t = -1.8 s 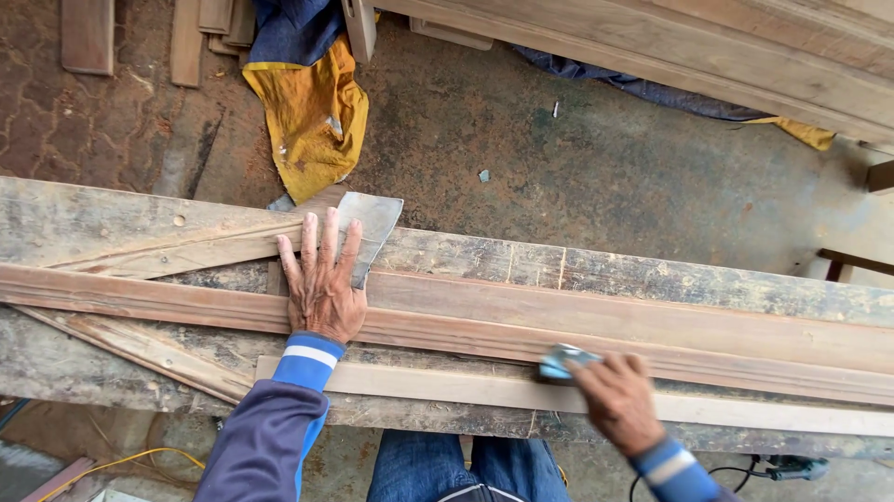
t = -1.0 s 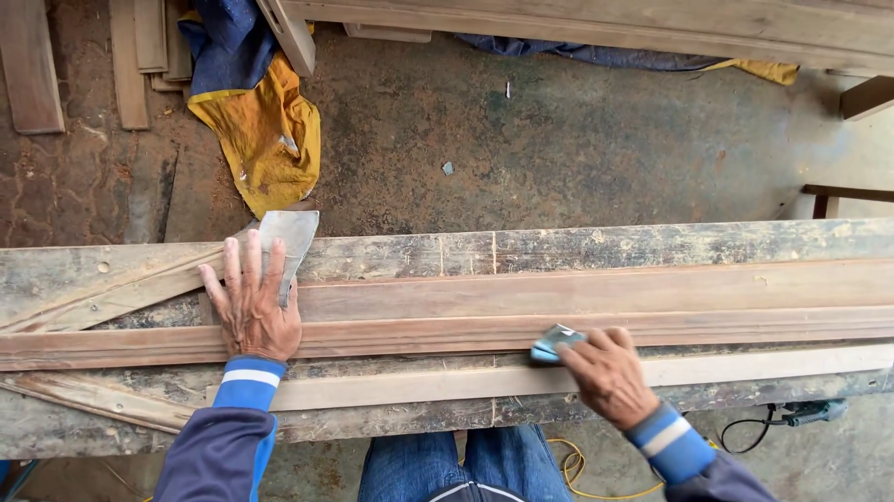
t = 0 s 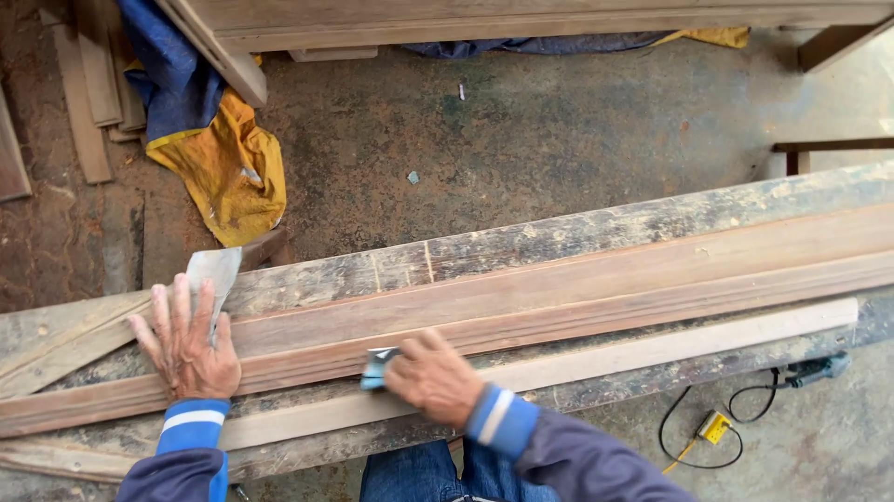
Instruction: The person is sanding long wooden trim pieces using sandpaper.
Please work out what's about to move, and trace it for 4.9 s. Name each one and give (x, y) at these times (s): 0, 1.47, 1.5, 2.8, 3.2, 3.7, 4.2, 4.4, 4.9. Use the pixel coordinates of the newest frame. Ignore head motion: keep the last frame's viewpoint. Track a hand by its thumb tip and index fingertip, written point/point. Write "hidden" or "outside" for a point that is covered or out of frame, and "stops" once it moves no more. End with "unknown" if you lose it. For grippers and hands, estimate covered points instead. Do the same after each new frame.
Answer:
folded blue sandpaper: (380, 368) (626, 321) (622, 321) (553, 331) (643, 316) (590, 326) (564, 331) (620, 316) (501, 340)
grey sandpaper sheet: (212, 284) (311, 278) (302, 279) (312, 279) stops
long grooved wooden trim: (447, 342) (515, 332) (515, 331) (510, 334) (511, 334) (516, 330) (517, 332) (507, 333) (470, 338)
left hand: (227, 319)/(210, 283) (301, 310)/(281, 278) (310, 311)/(290, 276) (327, 311)/(308, 275) (327, 314)/(309, 276) (323, 311)/(305, 274) stops
right hand: (409, 377)/(397, 370) (648, 336)/(626, 320) (645, 337)/(624, 321) (581, 341)/(562, 334) (662, 325)/(642, 313) (623, 331)/(600, 321) (594, 334)/(574, 327) (643, 327)/(628, 318) (528, 347)/(507, 334)

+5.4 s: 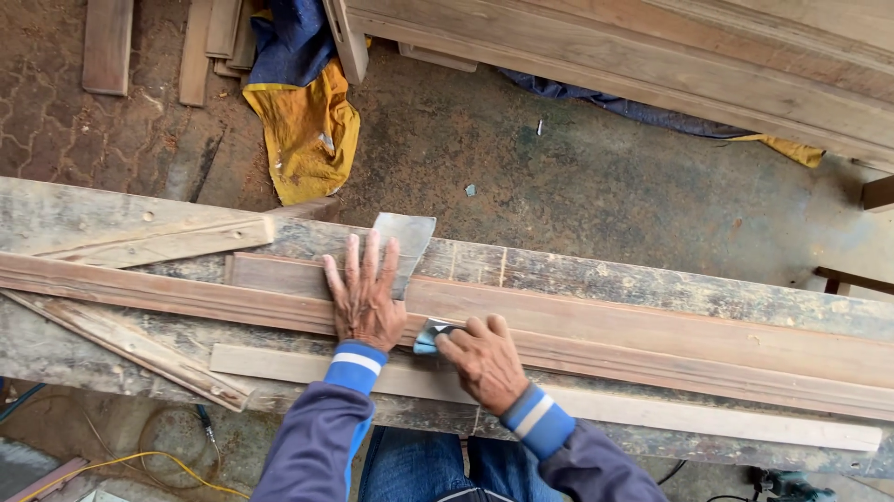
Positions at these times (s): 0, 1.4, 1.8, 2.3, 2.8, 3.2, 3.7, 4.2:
folded blue sandpaper: (433, 337) (586, 364) (748, 351) (746, 349) (672, 342) (675, 334) (684, 327) (596, 310)
grey sandpaper sheet: (401, 247) (280, 241) (534, 339) (596, 348) (575, 344) (217, 288) (260, 295) (309, 316)
long grooved wooden trim: (517, 349) (502, 339) (635, 363) (653, 364) (555, 349) (473, 320) (464, 304) (446, 306)
left hand: (388, 294)/(391, 238) (259, 286)/(259, 226) (492, 338)/(524, 303) (595, 395)/(627, 356) (607, 404)/(621, 353) (275, 272)/(230, 255) (309, 295)/(298, 282) (370, 328)/(333, 302)
right hand: (455, 356)/(437, 340) (608, 385)/(600, 382) (747, 364)/(748, 365) (741, 365)/(746, 363) (671, 360)/(673, 358) (681, 362)/(674, 367) (669, 318)/(670, 324) (593, 313)/(596, 316)

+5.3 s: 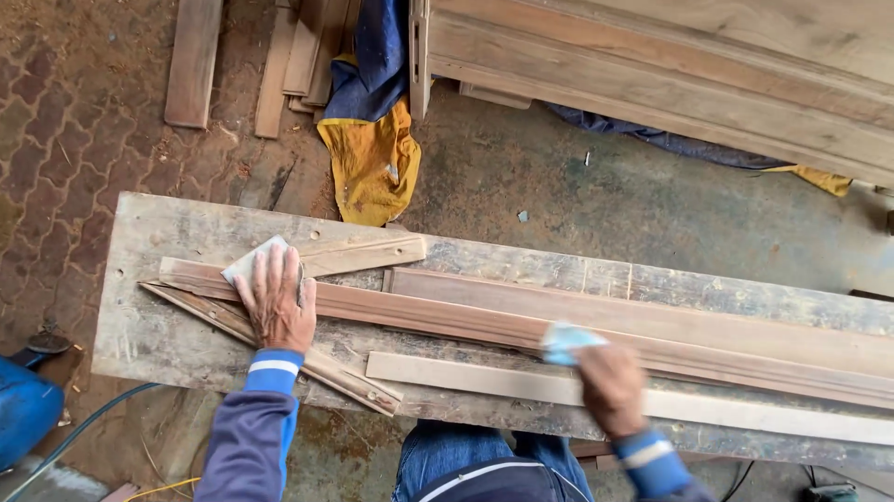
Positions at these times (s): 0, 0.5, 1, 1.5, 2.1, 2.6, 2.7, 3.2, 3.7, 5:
folded blue sandpaper: (568, 344) (440, 329) (428, 322) (459, 329) (439, 326) (550, 345) (542, 344) (602, 354) (439, 316) (790, 342)
grey sandpaper sheet: (261, 268) (266, 266) (267, 262) (267, 260) (266, 259) (269, 258) (267, 257) (270, 256) (266, 256) (577, 329)
long grooved wooden trim: (545, 335) (510, 330) (495, 324) (493, 320) (501, 325) (520, 325) (518, 324) (545, 336) (511, 327) (674, 351)
left hand: (313, 283)/(292, 249) (319, 282)/(296, 248) (322, 282)/(298, 246) (323, 282)/(298, 246) (322, 280)/(299, 245) (323, 281)/(299, 245) (323, 284)/(300, 247) (315, 277)/(293, 244) (318, 278)/(297, 243) (579, 371)/(616, 345)
right hand: (581, 361)/(575, 351) (458, 347)/(446, 331) (444, 341)/(435, 324) (474, 343)/(464, 334) (462, 346)/(447, 331) (554, 361)/(544, 344) (560, 366)/(547, 347) (622, 368)/(609, 355) (457, 344)/(445, 324) (787, 353)/(794, 349)

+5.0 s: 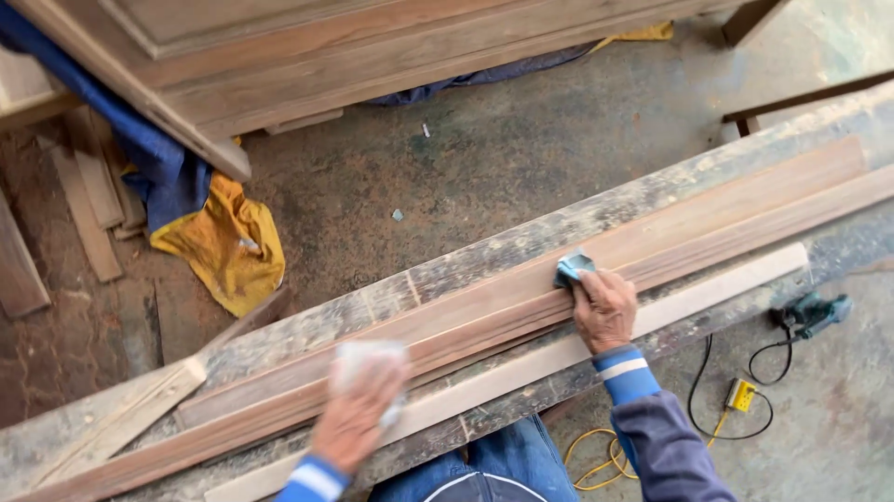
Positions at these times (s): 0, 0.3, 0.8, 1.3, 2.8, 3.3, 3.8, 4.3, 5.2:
folded blue sandpaper: (574, 271) (574, 268) (599, 305) (454, 367) (289, 440) (248, 434) (301, 426) (529, 334) (527, 329)
grey sandpaper sheet: (369, 374) (489, 325) (365, 362) (243, 419) (179, 440) (185, 437) (185, 434) (184, 432) (389, 337)
long grooved wooden trim: (482, 333) (542, 310) (543, 317) (411, 375) (326, 411) (310, 414) (343, 401) (446, 357) (625, 281)
left hand: (394, 409)/(408, 371) (500, 364)/(522, 328) (377, 394)/(394, 360) (250, 448)/(271, 411) (206, 459)/(207, 427) (203, 470)/(208, 427) (209, 478)/(210, 427) (218, 446)/(216, 422) (428, 381)/(413, 332)
right hand: (576, 282)/(579, 276) (576, 281)/(580, 281) (606, 323)/(602, 307) (469, 385)/(457, 368) (321, 449)/(298, 434) (279, 454)/(256, 438) (322, 450)/(304, 430) (531, 344)/(528, 345) (545, 332)/(544, 333)

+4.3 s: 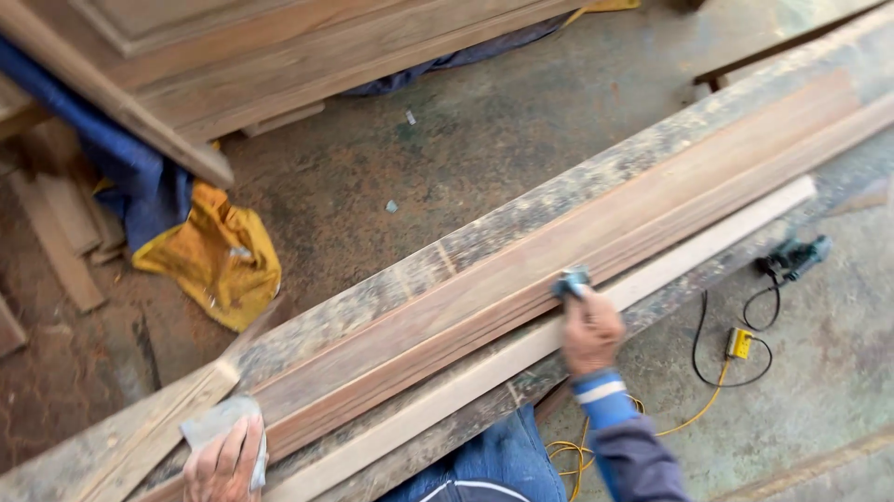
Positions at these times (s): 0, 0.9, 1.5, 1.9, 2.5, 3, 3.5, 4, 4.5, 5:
folded blue sandpaper: (571, 284) (570, 279) (658, 243) (589, 286) (595, 279) (560, 293) (588, 281) (658, 231) (659, 245) (679, 239)
grey sandpaper sheet: (226, 435) (425, 310) (448, 308) stops
long grooved wooden trim: (482, 325) (645, 228) (595, 268) (578, 280) (571, 286) (577, 278) (584, 279) (592, 269) stops
left hand: (263, 447)/(259, 420) (469, 350)/(448, 303) (488, 351)/(474, 299) (495, 348)/(479, 298) stops
right hand: (576, 294)/(571, 295) (587, 280)/(587, 280) (677, 254)/(660, 241) (610, 288)/(594, 285) (620, 279)/(603, 273) (587, 290)/(573, 291) (610, 284)/(595, 285) (681, 233)/(667, 232) (681, 255)/(667, 246) (691, 245)/(674, 240)

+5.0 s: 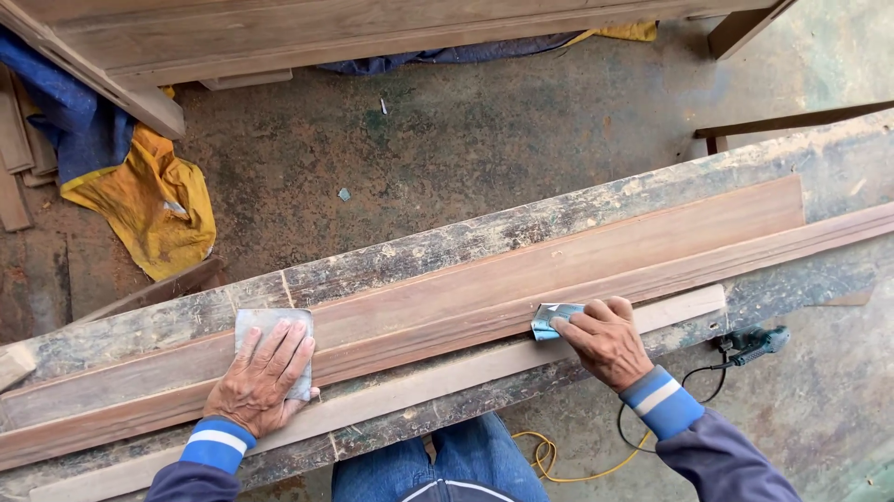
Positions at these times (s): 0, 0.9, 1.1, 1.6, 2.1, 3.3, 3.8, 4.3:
folded blue sandpaper: (555, 321) (361, 369) (450, 346) (401, 337) (412, 339) (389, 366) (728, 263) (741, 254)
grey sandpaper sheet: (274, 346) (278, 344) (277, 344) (268, 337) (273, 332) (258, 349) (378, 295) (467, 256)
long grooved wooden trim: (447, 332) (402, 346) (400, 348) (443, 326) (343, 350) (429, 341) (771, 256) (775, 253)
left hand: (319, 394)/(311, 337) (317, 394)/(311, 338) (317, 394)/(311, 337) (307, 382)/(302, 327) (312, 374)/(306, 328) (302, 380)/(290, 336) unknown
right hand: (565, 331)/(548, 321) (387, 380)/(370, 372) (471, 353)/(454, 345) (427, 347)/(413, 338) (439, 374)/(427, 346) (428, 383)/(414, 367) (734, 266)/(733, 260) (750, 251)/(742, 247)

